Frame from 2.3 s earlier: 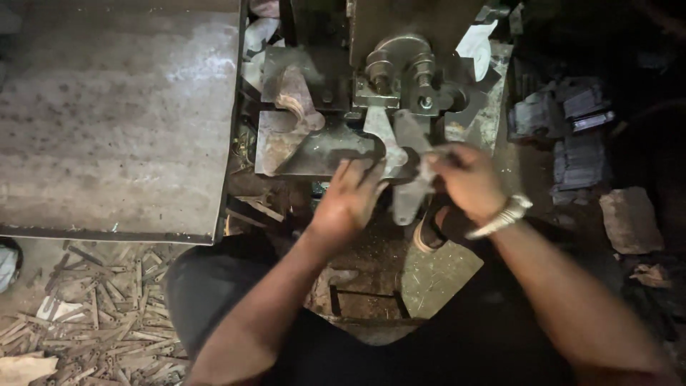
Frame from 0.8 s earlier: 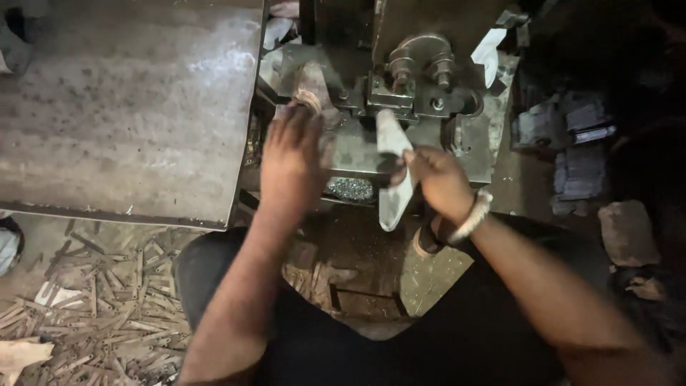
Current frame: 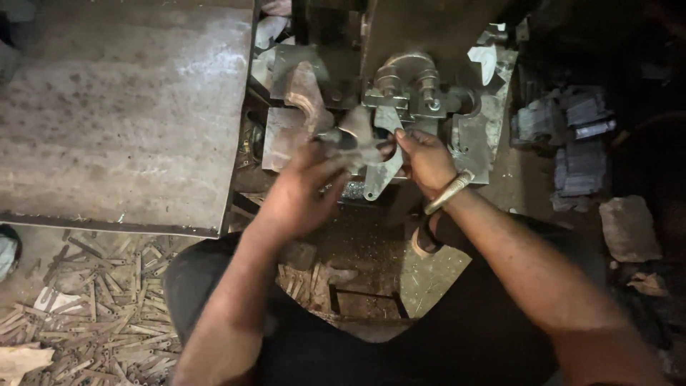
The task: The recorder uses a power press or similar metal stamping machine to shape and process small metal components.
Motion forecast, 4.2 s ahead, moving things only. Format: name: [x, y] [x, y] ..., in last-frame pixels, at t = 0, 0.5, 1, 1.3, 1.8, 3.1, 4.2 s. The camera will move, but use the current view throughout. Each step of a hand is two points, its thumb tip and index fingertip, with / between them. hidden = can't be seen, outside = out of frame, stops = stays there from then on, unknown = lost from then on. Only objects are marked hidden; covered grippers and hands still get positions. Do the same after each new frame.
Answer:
flat notched metal plate: [393, 153] [488, 119] [481, 117] [476, 116] [476, 116] hidden hidden
flat notched metal plate: [362, 148] [403, 146] [400, 143] [396, 139] [402, 171] [478, 137] [481, 108]
flat notched metal plate: [313, 113] [313, 113] [313, 113] [313, 113] [313, 113] [402, 142] [390, 145]
left hand: [338, 176]/[342, 154] [397, 180]/[397, 154] [394, 181]/[392, 153] [392, 180]/[392, 154] [320, 154]/[315, 126] [397, 178]/[396, 152] [389, 189]/[384, 164]
right hand: [400, 132]/[389, 144] [496, 117]/[495, 113] [459, 125]/[462, 112] [405, 176]/[393, 138] [404, 161]/[397, 168] [487, 132]/[486, 127] [399, 177]/[390, 154]

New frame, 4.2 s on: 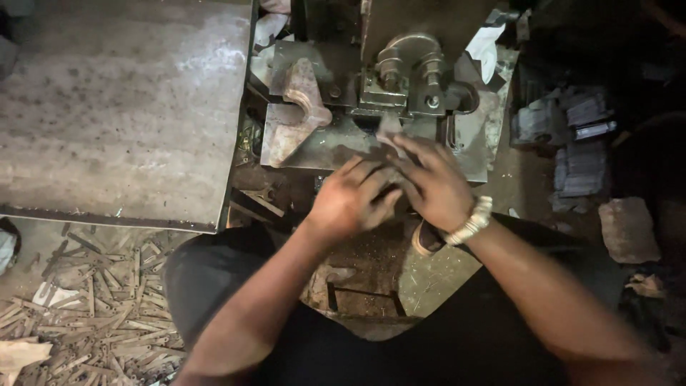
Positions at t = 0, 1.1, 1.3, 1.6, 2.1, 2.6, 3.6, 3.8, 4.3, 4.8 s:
flat notched metal plate: [394, 145] [398, 151] [416, 159] [491, 123] [488, 116] [483, 108] [483, 108] [483, 108] hidden hidden
flat notched metal plate: [312, 112] [373, 143] [400, 147] [405, 142] [403, 139] [399, 138] [394, 153] [394, 152] [501, 114] [497, 112]
flat notched metal plate: hidden [319, 107] [319, 107] [319, 107] [319, 107] [319, 107] [329, 119] [377, 149] [413, 144] [409, 139]
left hand: [392, 189]/[388, 164] [352, 174]/[358, 148] [384, 183]/[389, 158] [399, 173]/[399, 149] [395, 173]/[394, 148] [392, 183]/[391, 161] [324, 154]/[325, 125] [358, 188]/[362, 167] [403, 176]/[403, 150] [400, 173]/[400, 145]
right hand: [402, 177]/[394, 154] [405, 130]/[397, 135] [427, 143]/[422, 143] [501, 114]/[501, 112] [491, 109]/[495, 97] [403, 175]/[394, 150] [401, 132]/[393, 138] [401, 137]/[396, 142] [509, 105]/[507, 102] [467, 122]/[470, 107]

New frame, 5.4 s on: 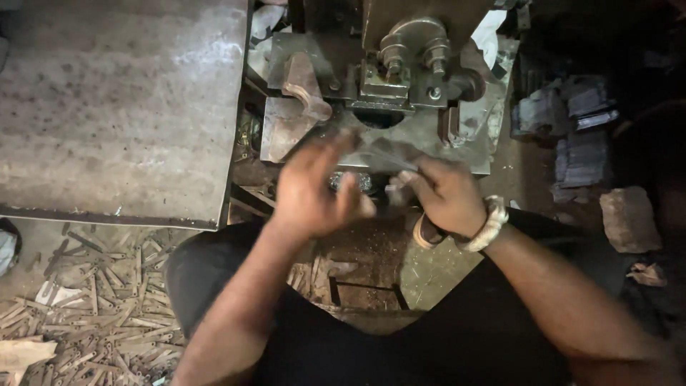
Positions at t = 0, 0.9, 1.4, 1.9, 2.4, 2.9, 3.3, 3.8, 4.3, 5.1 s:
flat notched metal plate: [392, 166] [400, 149] [479, 126] [486, 96] [486, 96] [486, 96] [486, 96] [486, 96] hidden hidden
flat notched metal plate: [312, 105] [353, 132] [402, 133] [405, 132] [395, 133] [396, 149] [394, 144] [414, 147] [493, 107] [494, 91]
flat notched metal plate: hidden [313, 105] [313, 105] [313, 105] [313, 105] [313, 105] [313, 105] [390, 134] [398, 126] [402, 127]
left hand: [359, 176]/[354, 139] [330, 160]/[333, 134] [394, 169]/[394, 145] [396, 172]/[394, 147] [392, 175]/[389, 156] [300, 145]/[291, 115] [299, 139]/[297, 112] [375, 174]/[381, 149] [394, 177]/[396, 147] [394, 167]/[395, 138]
right hand: [405, 174]/[397, 157] [404, 129]/[397, 135] [488, 117]/[488, 113] [506, 94]/[513, 73] [402, 167]/[391, 135] [400, 132]/[390, 135] [396, 124]/[387, 130] [424, 136]/[418, 137] [503, 99]/[496, 103] [478, 101]/[478, 90]

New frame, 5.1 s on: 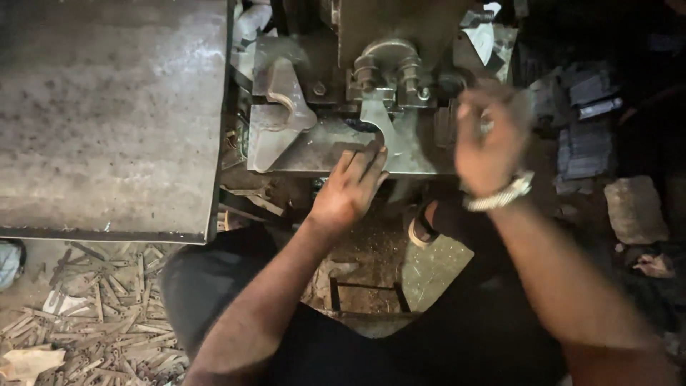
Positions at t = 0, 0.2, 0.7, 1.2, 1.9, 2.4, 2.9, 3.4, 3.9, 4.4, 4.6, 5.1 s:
flat notched metal plate: [389, 136] [384, 130] [392, 169] [385, 149] [458, 149] [488, 90] [488, 90] [488, 90] [488, 90] [488, 90] hidden hidden
flat notched metal plate: [298, 114] [298, 114] [298, 114] [298, 114] [399, 139] [398, 143] [394, 134] [395, 157] [388, 145] [415, 150] [479, 126] [484, 84]
flat notched metal plate: hidden hidden hidden hidden [303, 113] [303, 113] [303, 113] [303, 113] [303, 113] [385, 141] [395, 136] [389, 131]
left hand: [384, 177]/[384, 148] [382, 177]/[382, 148] [311, 155]/[306, 125] [287, 146]/[282, 125] [390, 177]/[387, 151] [387, 182]/[387, 151] [389, 181]/[387, 153] [293, 146]/[287, 118] [291, 142]/[287, 118] [371, 175]/[373, 152] [389, 169]/[385, 147] [387, 168]/[380, 143]
right hand: [467, 106]/[467, 95] [404, 157]/[389, 132] [391, 170]/[385, 172] [387, 126]/[378, 134] [464, 144]/[463, 142] [499, 85]/[505, 77] [399, 170]/[387, 134] [394, 140]/[384, 147] [392, 122]/[382, 130] [419, 133]/[417, 138] [480, 115]/[478, 116] [494, 74]/[497, 63]

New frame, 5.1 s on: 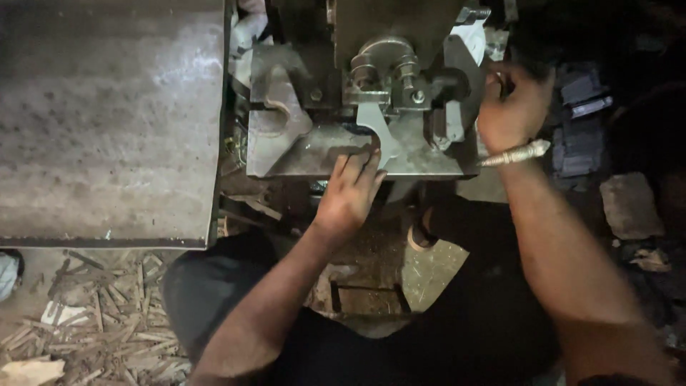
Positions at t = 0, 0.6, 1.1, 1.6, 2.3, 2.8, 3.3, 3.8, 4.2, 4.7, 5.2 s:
flat notched metal plate: [385, 142] [382, 141] [389, 155] [386, 152] [494, 114] [479, 87] [479, 87] [479, 87] [479, 87] [479, 87] hidden
flat notched metal plate: [296, 119] [296, 119] [296, 119] [296, 119] [399, 142] [398, 142] [378, 184] [386, 145] [386, 147] [433, 142] [479, 87]
flat notched metal plate: hidden hidden hidden hidden [305, 114] [305, 114] [305, 114] [305, 114] [305, 114] [384, 135] [390, 137]
left hand: [383, 178]/[376, 153] [380, 180]/[375, 156] [297, 155]/[287, 128] [300, 154]/[294, 129] [393, 177]/[390, 153] [392, 178]/[387, 153] [366, 183]/[360, 157] [297, 150]/[287, 123] [290, 145]/[285, 124] [364, 176]/[368, 153] [387, 169]/[383, 144]
right hand: [488, 87]/[491, 76] [393, 184]/[382, 157] [393, 135]/[383, 144] [389, 130]/[380, 138] [496, 101]/[500, 98] [469, 122]/[465, 106] [396, 182]/[390, 170] [390, 127]/[383, 134] [390, 128]/[380, 135] [435, 142]/[432, 145] [489, 79]/[492, 74]

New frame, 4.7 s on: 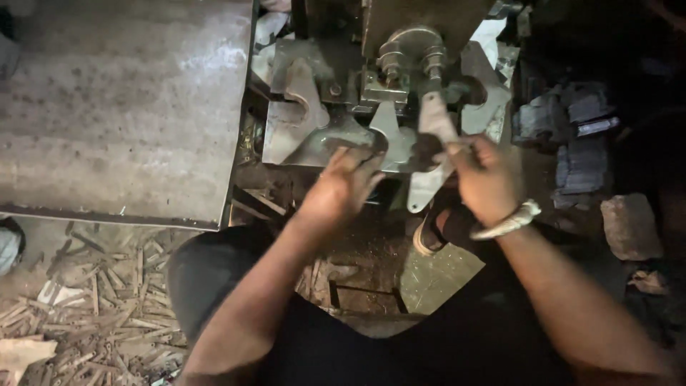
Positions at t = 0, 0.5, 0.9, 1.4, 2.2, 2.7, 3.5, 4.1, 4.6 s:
flat notched metal plate: [446, 151] [494, 97] [490, 107] [490, 107] [490, 107] [490, 107] hidden hidden hidden
flat notched metal plate: [396, 142] [401, 144] [405, 143] [402, 176] [400, 156] [416, 211] [398, 223] [373, 223] [382, 217]
left hand: [374, 182]/[379, 159] [398, 176]/[394, 151] [399, 174]/[399, 150] [321, 158]/[313, 125] [311, 151]/[307, 126] [319, 145]/[317, 123] [314, 160]/[301, 129] outside unknown
right hand: [447, 150]/[444, 153] [504, 89]/[508, 85] [448, 147]/[443, 130] [405, 172]/[400, 176] [404, 138]/[395, 145] [419, 209]/[410, 211] [399, 233]/[401, 234] [374, 240]/[376, 239] [383, 236]/[383, 237]

